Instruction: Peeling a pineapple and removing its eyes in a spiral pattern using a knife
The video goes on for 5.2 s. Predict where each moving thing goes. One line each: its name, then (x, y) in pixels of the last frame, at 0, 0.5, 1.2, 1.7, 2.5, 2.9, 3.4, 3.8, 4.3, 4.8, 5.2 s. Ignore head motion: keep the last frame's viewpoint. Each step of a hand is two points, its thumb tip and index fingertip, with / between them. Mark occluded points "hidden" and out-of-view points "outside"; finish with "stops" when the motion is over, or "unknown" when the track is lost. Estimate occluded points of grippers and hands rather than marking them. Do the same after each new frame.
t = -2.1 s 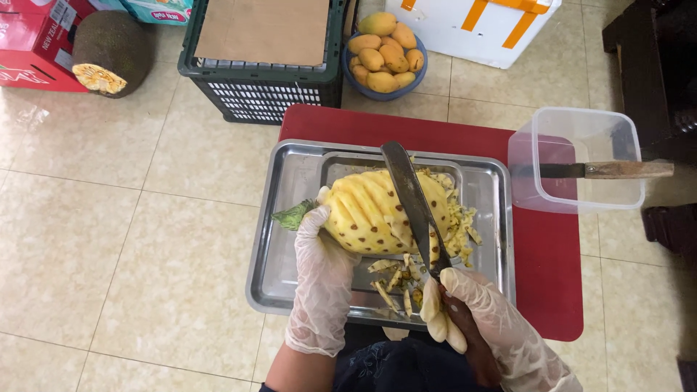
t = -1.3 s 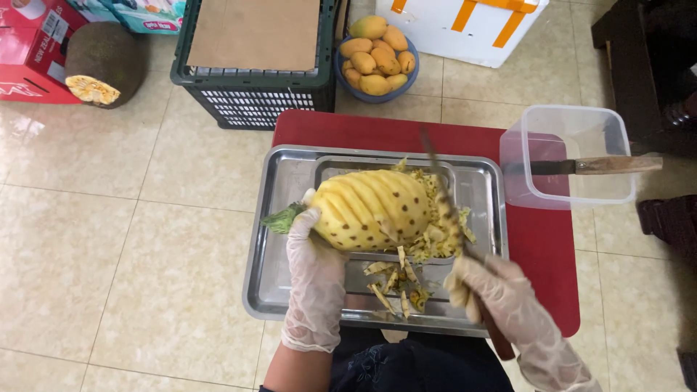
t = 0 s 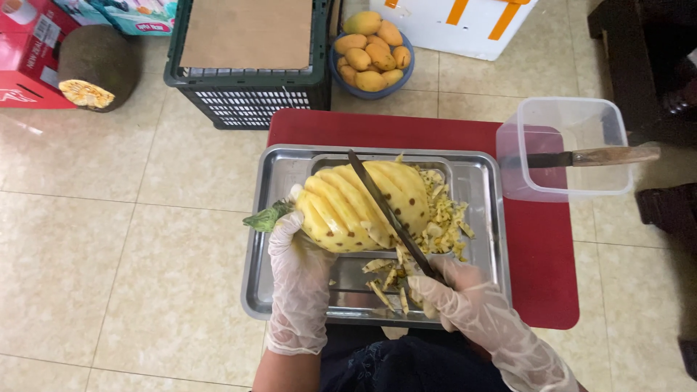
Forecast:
peeled pineapple: (360, 207) (368, 209) (360, 208) (361, 209) (358, 194) (352, 193) (352, 202) (350, 203) (351, 205) (356, 205) (362, 212)
large dark-bladed knife: (407, 242) (410, 250) (435, 248) (433, 245) (440, 236) (465, 245) (428, 249) (429, 250) (431, 260) (443, 261) (453, 257)
left hand: (300, 214)/(297, 189) (309, 210)/(309, 195) (304, 206)/(304, 194) (307, 209)/(306, 193) (310, 201)/(299, 184) (301, 198)/(300, 184) (301, 202)/(303, 188) (297, 203)/(297, 190) (297, 204)/(296, 189) (300, 210)/(298, 190) (309, 209)/(311, 191)
right hand: (413, 277)/(418, 293) (411, 289)/(424, 283) (447, 272)/(436, 317) (443, 266)/(430, 312) (441, 265)/(433, 285) (462, 256)/(453, 286) (441, 279)/(431, 262) (440, 284)/(427, 257) (442, 295)/(453, 306) (457, 304)/(446, 322) (470, 281)/(455, 328)

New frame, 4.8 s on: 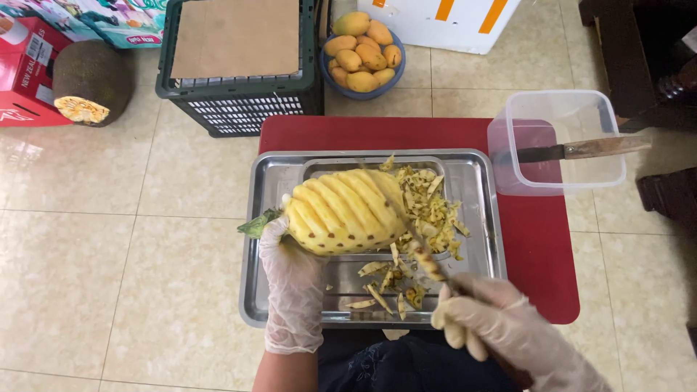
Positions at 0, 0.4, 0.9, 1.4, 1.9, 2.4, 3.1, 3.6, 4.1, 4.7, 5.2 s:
peeled pineapple: (344, 211) (351, 217) (354, 227) (348, 215) (350, 218) (353, 219) (356, 219) (352, 209) (365, 193) (370, 199) (375, 205)
large dark-bladed knife: (430, 265) (441, 259) (427, 255) (435, 264) (431, 262) (454, 257) (453, 247) (460, 210) (444, 217) (432, 205) (440, 206)
left hand: (288, 219)/(286, 198) (297, 217)/(299, 199) (301, 219)/(309, 201) (294, 220)/(307, 203) (297, 221)/(311, 202) (298, 220)/(316, 202) (305, 216)/(324, 198) (304, 211)/(305, 207) (316, 189)/(315, 182) (321, 192)/(318, 184) (331, 199)/(321, 188)
right hand: (445, 308)/(435, 325) (458, 284)/(446, 331) (434, 272)/(427, 320) (451, 302)/(456, 308) (444, 288)/(436, 263) (469, 281)/(459, 310) (472, 268)/(464, 305) (456, 220)/(454, 243) (433, 205)/(430, 236) (428, 210)/(419, 242) (440, 209)/(436, 244)

